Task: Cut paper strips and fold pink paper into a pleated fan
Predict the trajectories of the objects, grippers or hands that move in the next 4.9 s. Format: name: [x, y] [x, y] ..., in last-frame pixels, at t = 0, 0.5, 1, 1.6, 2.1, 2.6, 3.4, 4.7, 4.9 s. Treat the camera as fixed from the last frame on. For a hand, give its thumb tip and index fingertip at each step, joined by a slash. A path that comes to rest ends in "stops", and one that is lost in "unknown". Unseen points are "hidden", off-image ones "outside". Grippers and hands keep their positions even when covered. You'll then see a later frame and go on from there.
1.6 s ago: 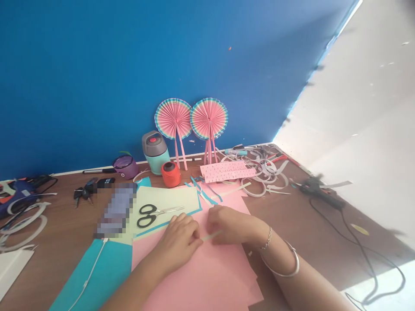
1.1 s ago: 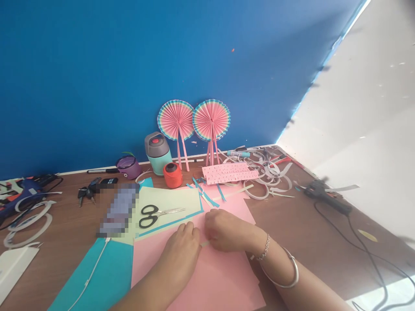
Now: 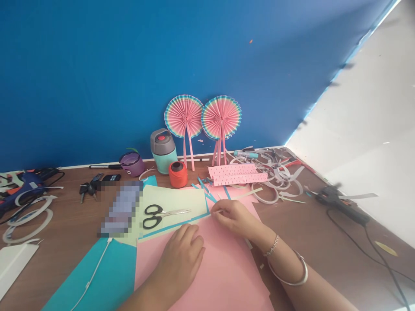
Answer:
short pale yellow paper strip: [213, 213] [207, 220] [201, 218] stops
left hand: [198, 245]/[202, 251] [198, 245]/[202, 251] [197, 245]/[201, 250] [196, 245]/[200, 251] [196, 244]/[200, 252] [196, 243]/[200, 250] [195, 245]/[200, 251] [196, 244]/[203, 239] [196, 244]/[203, 239]

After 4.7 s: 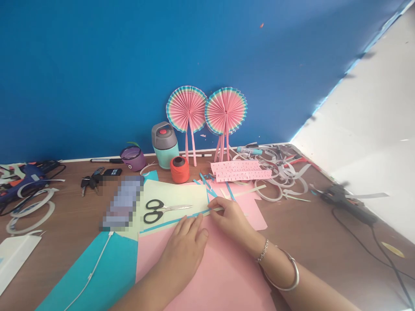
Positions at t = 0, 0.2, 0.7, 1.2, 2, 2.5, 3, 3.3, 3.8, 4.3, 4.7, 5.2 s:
pink paper sheet with blue and yellow border: [190, 265] [190, 265] [190, 265] [190, 265] [190, 265] [190, 265] [190, 265] [190, 265] [188, 266] [187, 265] [191, 257] [200, 211]
left hand: [197, 240]/[205, 235] [197, 240]/[205, 235] [196, 240]/[205, 235] [196, 240]/[205, 235] [202, 232]/[209, 225] [192, 218]/[195, 218] [192, 217]/[196, 219] [192, 217]/[196, 221] [189, 214]/[192, 218] [189, 215]/[195, 217] [183, 210]/[186, 211] [162, 194]/[168, 194]
right hand: [216, 213]/[209, 210] [219, 212]/[212, 213] [221, 212]/[215, 210] [220, 212]/[214, 209] [217, 210]/[210, 208] [217, 211]/[210, 207] [221, 213]/[216, 217] [220, 213]/[216, 217] [221, 199]/[220, 204] [218, 198]/[214, 194] [215, 204]/[211, 200] [226, 201]/[218, 200]

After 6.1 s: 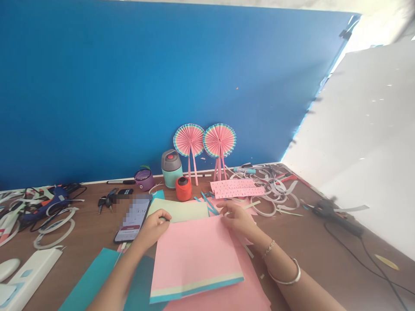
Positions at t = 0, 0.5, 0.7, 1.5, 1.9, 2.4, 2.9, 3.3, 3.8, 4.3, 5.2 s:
pink paper sheet with blue and yellow border: [196, 257] [196, 258] [197, 257] [198, 259] [204, 266] stops
white tape roll: [263, 206] [263, 206] [259, 204] [241, 195] [231, 191] [211, 206] [204, 212] [204, 214] [207, 212] [213, 206] [224, 209]
strip of white tape: hidden hidden hidden hidden hidden hidden hidden hidden [194, 225] [193, 215] [195, 226]
left hand: [170, 224]/[170, 221] [176, 222]/[181, 219] [190, 237]/[197, 238] [201, 253]/[206, 234] [202, 255]/[207, 236] [191, 229]/[193, 210] [190, 230]/[195, 214] [189, 227]/[194, 215] [185, 223]/[187, 227] [174, 215]/[175, 220] [164, 230]/[163, 233]
right hand: [224, 220]/[217, 208] [233, 208]/[229, 205] [257, 209]/[252, 203] unknown

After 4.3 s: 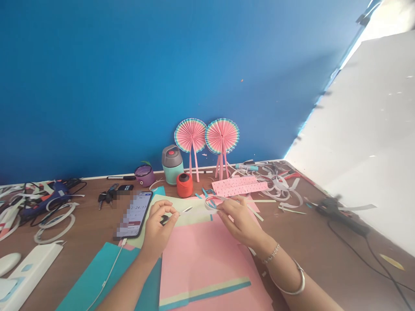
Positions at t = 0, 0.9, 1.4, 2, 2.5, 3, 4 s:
white tape roll: [215, 203] [226, 207] [227, 207] [227, 207] [227, 206] [229, 204] [245, 192]
strip of white tape: [194, 213] [196, 223] [197, 224] [197, 223] [196, 222] [196, 217] [186, 210]
left hand: [175, 212]/[175, 217] [164, 227]/[163, 230] [164, 227]/[163, 230] [163, 227]/[163, 230] [165, 225]/[164, 228] [166, 219]/[165, 224] [156, 217]/[160, 219]
right hand: [221, 211]/[218, 215] [234, 216]/[230, 225] [233, 215]/[230, 224] [233, 214]/[231, 224] [233, 212]/[229, 221] [234, 210]/[228, 218] [249, 196]/[242, 196]

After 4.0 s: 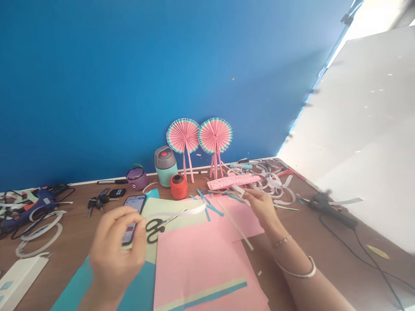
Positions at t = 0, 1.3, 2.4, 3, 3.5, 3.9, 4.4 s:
white tape roll: [239, 192] [252, 200] stops
strip of white tape: [178, 213] [212, 200] [220, 179] [230, 188] [233, 190] [198, 197] [190, 225]
left hand: [146, 222]/[151, 225] [190, 197]/[184, 213] [193, 174]/[183, 185] [211, 181]/[200, 194] [221, 187]/[210, 196] [174, 196]/[166, 204] [163, 228]/[156, 236]
right hand: [243, 196]/[237, 195] [211, 237]/[198, 216] [231, 194]/[225, 194] [219, 210]/[205, 212] [224, 207]/[218, 217] [225, 202]/[225, 207] [225, 220]/[218, 214]

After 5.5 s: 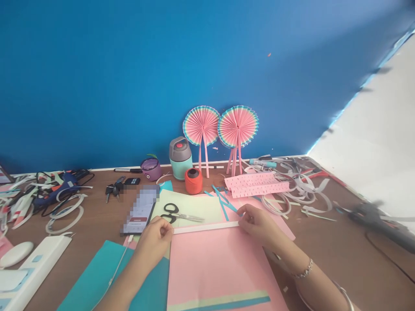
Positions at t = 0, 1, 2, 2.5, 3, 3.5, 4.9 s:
black-handled scissors: [179, 216] [178, 214] [178, 206] stops
left hand: [171, 230]/[171, 235] [180, 220]/[174, 230] [173, 225]/[173, 229] [170, 229]/[170, 235] stops

